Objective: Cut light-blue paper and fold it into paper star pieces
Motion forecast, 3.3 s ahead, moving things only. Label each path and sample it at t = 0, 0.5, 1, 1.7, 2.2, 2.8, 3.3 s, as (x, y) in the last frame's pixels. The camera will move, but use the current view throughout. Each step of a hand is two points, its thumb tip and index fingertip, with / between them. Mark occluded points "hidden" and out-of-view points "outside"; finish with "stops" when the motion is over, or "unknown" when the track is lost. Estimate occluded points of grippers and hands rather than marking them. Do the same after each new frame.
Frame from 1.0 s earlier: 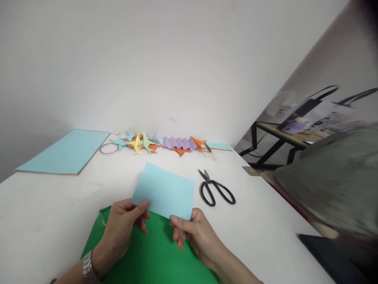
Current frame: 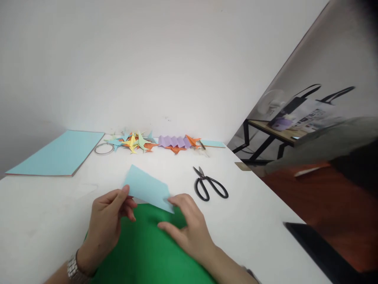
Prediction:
light-blue paper piece: (148, 189) (146, 188) (148, 205) (143, 207) (146, 210) (151, 214) (166, 218)
left hand: (130, 188)/(131, 202) (137, 193)/(140, 207) (147, 201)/(151, 196) (143, 197)/(143, 195) (148, 200)/(150, 198) (134, 192)/(148, 204) (151, 207)/(150, 203)
right hand: (165, 214)/(168, 203) (170, 211)/(163, 207) (169, 205)/(168, 214) (169, 203)/(164, 208) (161, 221)/(165, 197) (165, 209)/(162, 207) (187, 200)/(162, 210)

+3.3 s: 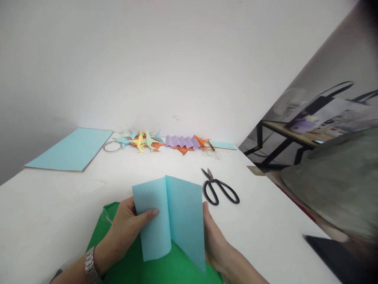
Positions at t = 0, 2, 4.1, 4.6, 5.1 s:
light-blue paper piece: (174, 219) (174, 206) (160, 279) (157, 271) (161, 251)
creased light-blue paper sheet: hidden (88, 158) (86, 168) stops
left hand: (159, 207)/(158, 203) (116, 172)/(102, 164) (156, 256)/(147, 260) unknown
right hand: (196, 202)/(169, 211) (197, 191)/(201, 206) (169, 258)/(174, 273) (177, 244)/(185, 258) (182, 223)/(198, 236)

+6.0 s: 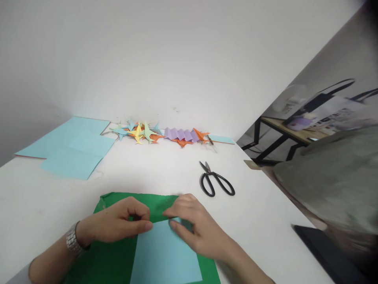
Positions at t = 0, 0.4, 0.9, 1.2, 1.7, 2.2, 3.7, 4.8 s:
light-blue paper piece: (164, 256) (161, 260) (147, 227) (152, 237) (168, 185) (144, 190) (135, 180) (144, 188)
black scissors: (213, 178) (213, 178) (213, 178) (213, 178) (213, 178) (210, 176) (188, 212) (194, 210)
left hand: (152, 223)/(133, 230) (157, 225)/(155, 237) (141, 199)/(134, 212) (145, 204)/(140, 217) (137, 179)/(142, 179) (144, 184)/(144, 178) (132, 176)/(132, 170) (138, 185)/(147, 178)
right hand: (172, 222)/(164, 218) (169, 225)/(165, 234) (185, 204)/(187, 214) (175, 209)/(176, 217) (189, 185)/(189, 196) (211, 183)/(216, 176) (203, 189)/(167, 208) (210, 188)/(170, 186)

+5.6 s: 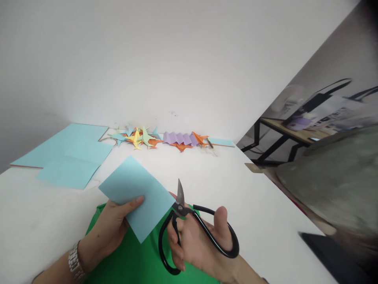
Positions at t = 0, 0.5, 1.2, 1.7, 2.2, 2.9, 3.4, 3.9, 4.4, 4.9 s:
light-blue paper piece: (138, 196) (137, 195) (133, 192) (139, 199) (138, 197) (142, 205) (140, 203) (145, 211) (151, 220) (154, 229)
left hand: (143, 195)/(144, 185) (143, 194)/(142, 182) (139, 191)/(141, 185) (144, 198)/(146, 187) (144, 196)/(147, 188) (146, 204)/(150, 194) (145, 201)/(146, 191) (149, 207)/(151, 199) (153, 216)/(158, 204) (145, 204)/(151, 202)
right hand: (221, 203)/(167, 194) (221, 200)/(166, 196) (221, 199)/(168, 199) (214, 197)/(168, 204) (218, 198)/(167, 197) (208, 195)/(166, 213) (214, 195)/(168, 201) (210, 193)/(166, 203) (208, 193)/(166, 203) (212, 193)/(166, 206)

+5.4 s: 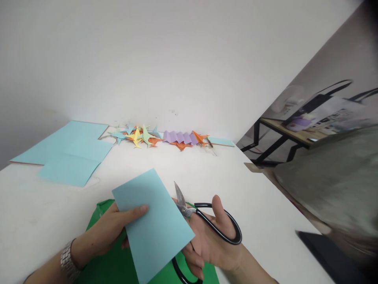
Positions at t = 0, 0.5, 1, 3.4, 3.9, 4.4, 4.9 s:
light-blue paper piece: (153, 224) (153, 222) (154, 225) hidden hidden (165, 239) (157, 230)
black scissors: (200, 221) (199, 220) (200, 219) (204, 210) (204, 210) (209, 197) (213, 182)
right hand: (211, 191)/(167, 202) (213, 191)/(166, 200) (212, 190)/(166, 201) (213, 189)/(169, 198) (213, 191)/(170, 199) (221, 180)/(199, 189) (212, 181)/(216, 173)

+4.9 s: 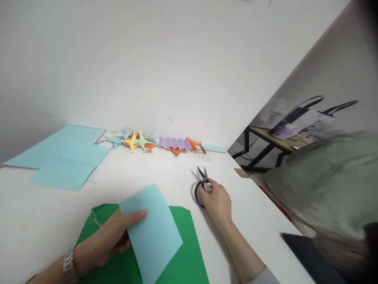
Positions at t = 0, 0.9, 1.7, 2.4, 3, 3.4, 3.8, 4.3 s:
light-blue paper piece: (151, 232) (138, 199) (144, 203) (141, 202) (153, 206) (163, 194) (159, 197) (156, 204)
light-blue paper piece: hidden hidden hidden (169, 189) (140, 236) (141, 204) (107, 172) (76, 173)
black scissors: (204, 186) (203, 170) stops
left hand: (147, 210)/(133, 229) (140, 201)/(122, 223) (143, 201)/(133, 217) (140, 200)/(127, 215) (139, 206)/(139, 215) (138, 197)/(133, 201) (103, 178)/(98, 168) (117, 183)/(115, 173)
right hand: (203, 185)/(208, 178) (150, 235)/(152, 197) (167, 217)/(157, 214) (188, 182)/(191, 201) (174, 193)/(168, 208) (172, 194)/(164, 197) (170, 194)/(164, 199) (166, 199)/(165, 201)

